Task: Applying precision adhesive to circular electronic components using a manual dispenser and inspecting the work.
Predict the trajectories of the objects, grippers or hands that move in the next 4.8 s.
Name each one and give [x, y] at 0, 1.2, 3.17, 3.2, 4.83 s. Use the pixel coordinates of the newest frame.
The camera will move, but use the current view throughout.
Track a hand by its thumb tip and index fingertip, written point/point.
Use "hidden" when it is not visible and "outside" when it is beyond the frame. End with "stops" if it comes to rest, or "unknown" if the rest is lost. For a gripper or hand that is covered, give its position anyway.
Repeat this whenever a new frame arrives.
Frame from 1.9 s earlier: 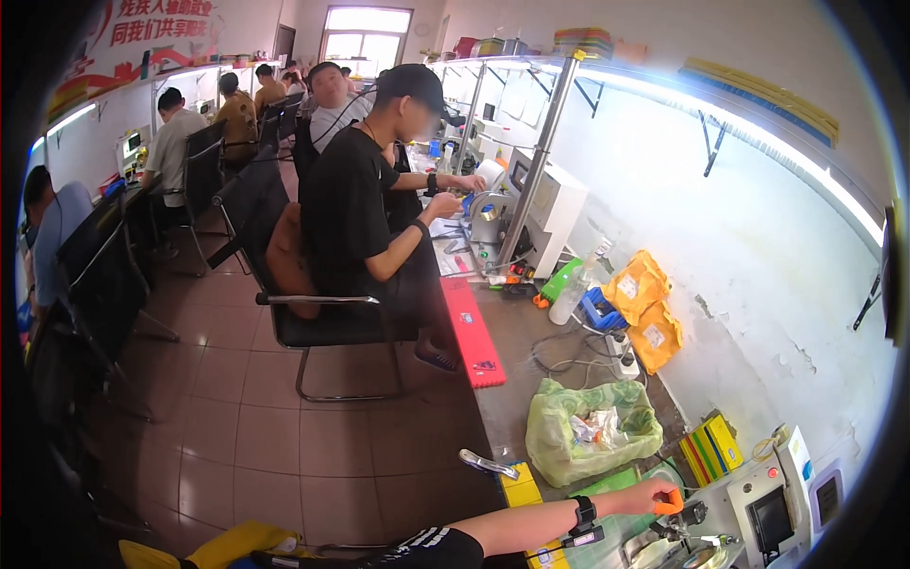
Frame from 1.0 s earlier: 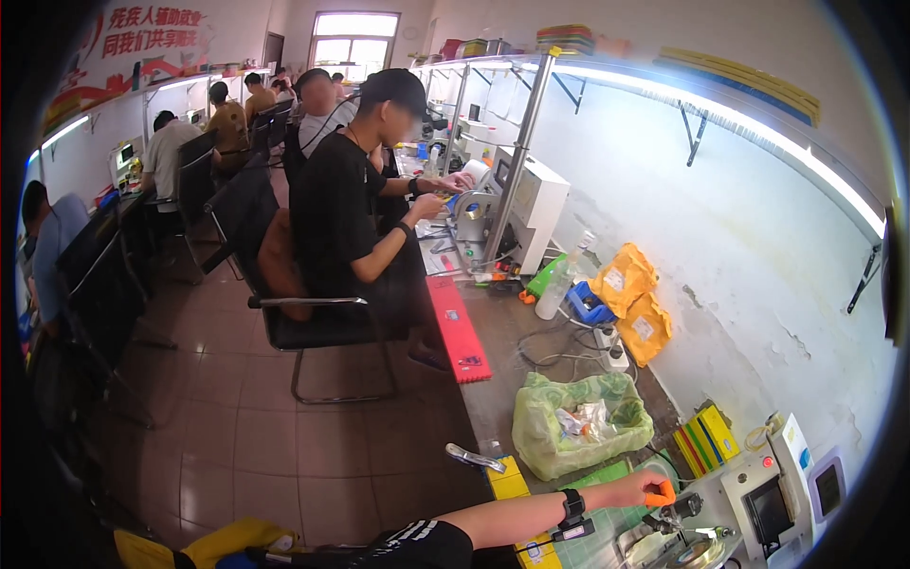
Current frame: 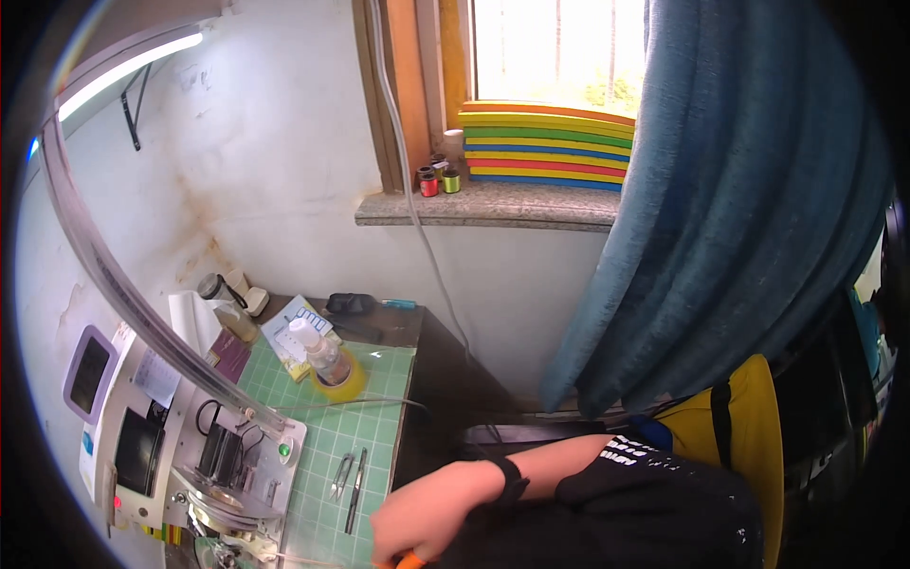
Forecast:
left hand: [218, 558]/[214, 550] [217, 537]/[215, 544] [209, 532]/[213, 534] [209, 534]/[212, 536] [209, 555]/[210, 556]
right hand: outside/[415, 568] outside outside outside [521, 255]/[494, 299]

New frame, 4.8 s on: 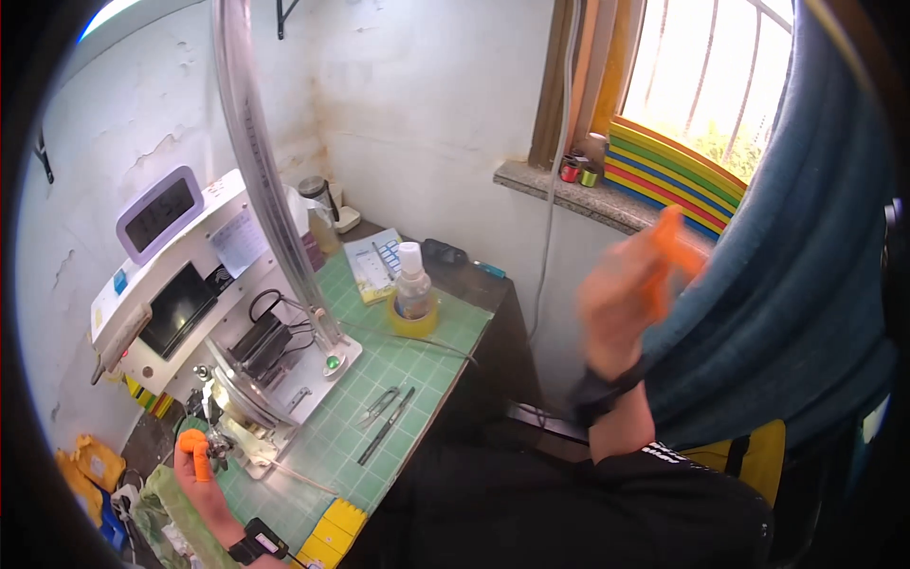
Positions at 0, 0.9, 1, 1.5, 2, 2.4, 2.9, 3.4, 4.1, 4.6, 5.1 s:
left hand: [203, 442]/[203, 444] [215, 443]/[213, 441] [213, 441]/[212, 441] [221, 434]/[219, 440] [220, 432]/[220, 434] [229, 450]/[217, 432] [210, 457]/[211, 457] [215, 448]/[214, 445] [213, 430]/[213, 431] [220, 432]/[222, 440] [209, 456]/[205, 444]
right hand: [677, 257]/[654, 282] [139, 499]/[274, 547] [107, 465]/[226, 539] [139, 548]/outside [130, 524]/outside [154, 475]/[139, 440] [322, 548]/[328, 537] outside unknown

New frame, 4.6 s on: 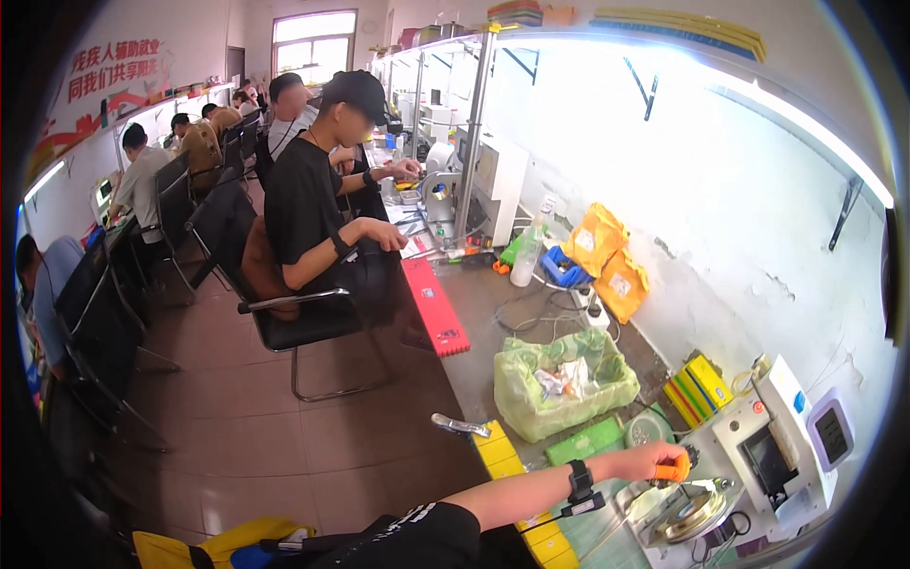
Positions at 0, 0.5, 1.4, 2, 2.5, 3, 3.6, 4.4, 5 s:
metal thread snips: outside outside [652, 552] [668, 510] [663, 504] [664, 504] [622, 568] hidden hidden
left hand: [682, 480]/[675, 480] [668, 464]/[675, 461] [682, 471]/[679, 472] [683, 467]/[684, 468] [684, 467]/[683, 469] [683, 467]/[682, 471] [643, 421]/[651, 413] [549, 473]/[552, 471] [561, 462]/[575, 453]

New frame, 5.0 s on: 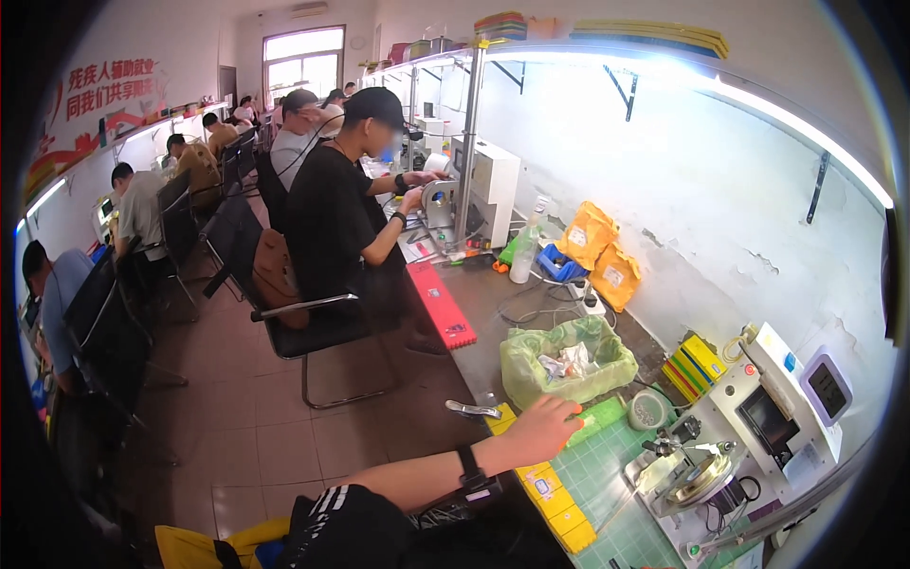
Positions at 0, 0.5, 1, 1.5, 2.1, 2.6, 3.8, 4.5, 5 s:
left hand: [566, 439]/[579, 430] [609, 550]/[629, 538] [605, 512]/[635, 488] [589, 515]/[624, 488] [647, 447]/[673, 430] [656, 453]/[673, 439] [682, 458]/[682, 450] [650, 427]/[655, 430] [648, 418]/[659, 417]
right hand: outside [622, 558]/[627, 516] [621, 546]/[628, 517] [599, 517]/[605, 496] [658, 468]/[668, 459] [681, 469]/[675, 467] [681, 470]/[678, 464] outside unknown

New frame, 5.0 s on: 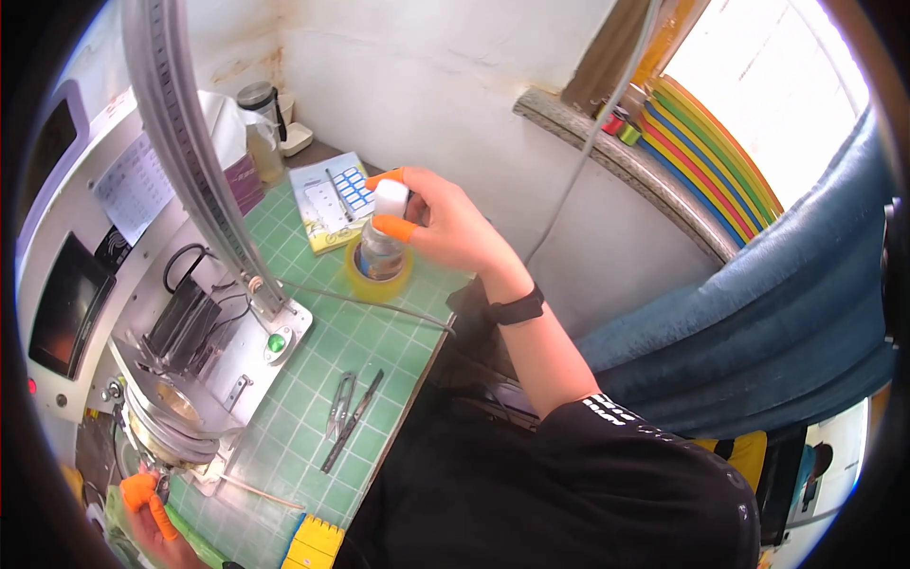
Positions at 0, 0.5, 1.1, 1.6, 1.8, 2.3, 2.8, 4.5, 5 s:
small white glue bottle with teal nozzle: [390, 202] [130, 430] [109, 426] [110, 391] [110, 389] [210, 420] [407, 144] hidden hidden
black tweezers: [353, 421] [353, 421] [353, 421] [353, 421] [353, 421] [353, 421] [353, 421] [126, 429] [139, 456]
left hand: [149, 494]/[139, 474] [167, 498]/[159, 491] [171, 490]/[166, 495] [171, 491]/[165, 495] [173, 494]/[166, 496] [175, 506]/[167, 505] [168, 506]/[163, 507] [172, 490]/[162, 490] [171, 492]/[162, 494]
right hand: [381, 223]/[381, 194] [100, 444]/[85, 400] [74, 439]/[83, 389] [74, 407]/[91, 341] [76, 409]/[95, 332] [212, 340]/[197, 287] [405, 143]/[406, 131] [116, 443]/[112, 409] [148, 479]/[129, 443]

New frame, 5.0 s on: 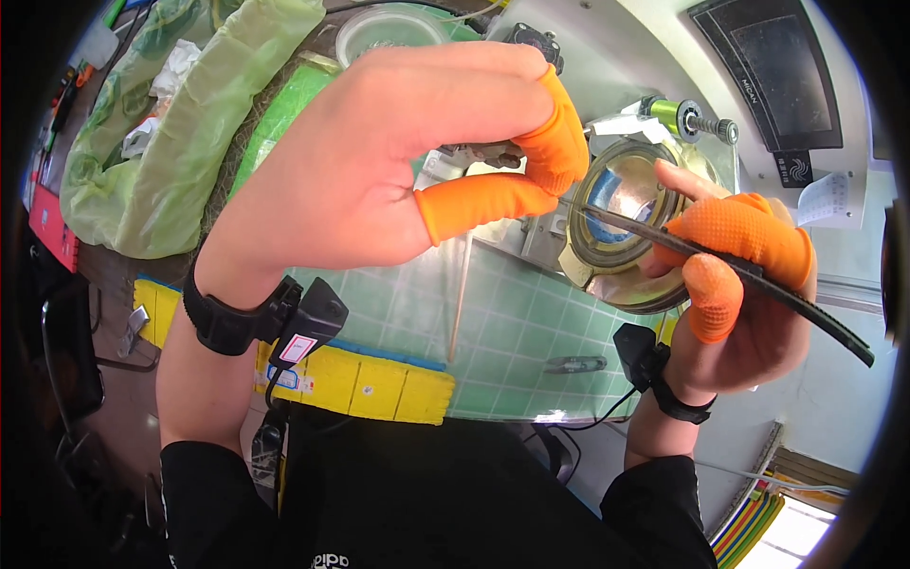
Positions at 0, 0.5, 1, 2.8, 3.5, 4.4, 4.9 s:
black tweezers: [732, 265] [846, 390] [552, 390] [575, 393] stops
left hand: [522, 202]/[524, 183] [525, 210]/[530, 196] [407, 143]/[428, 124] [542, 178]/[508, 132] [554, 208]/[506, 155] [563, 257]/[583, 258] unknown
right hand: [685, 258]/[708, 200] [786, 412]/[795, 338] [587, 388]/[594, 376] [731, 526]/[728, 534] [737, 537]/[732, 544] [695, 291]/[710, 299] [725, 364]/[752, 342]

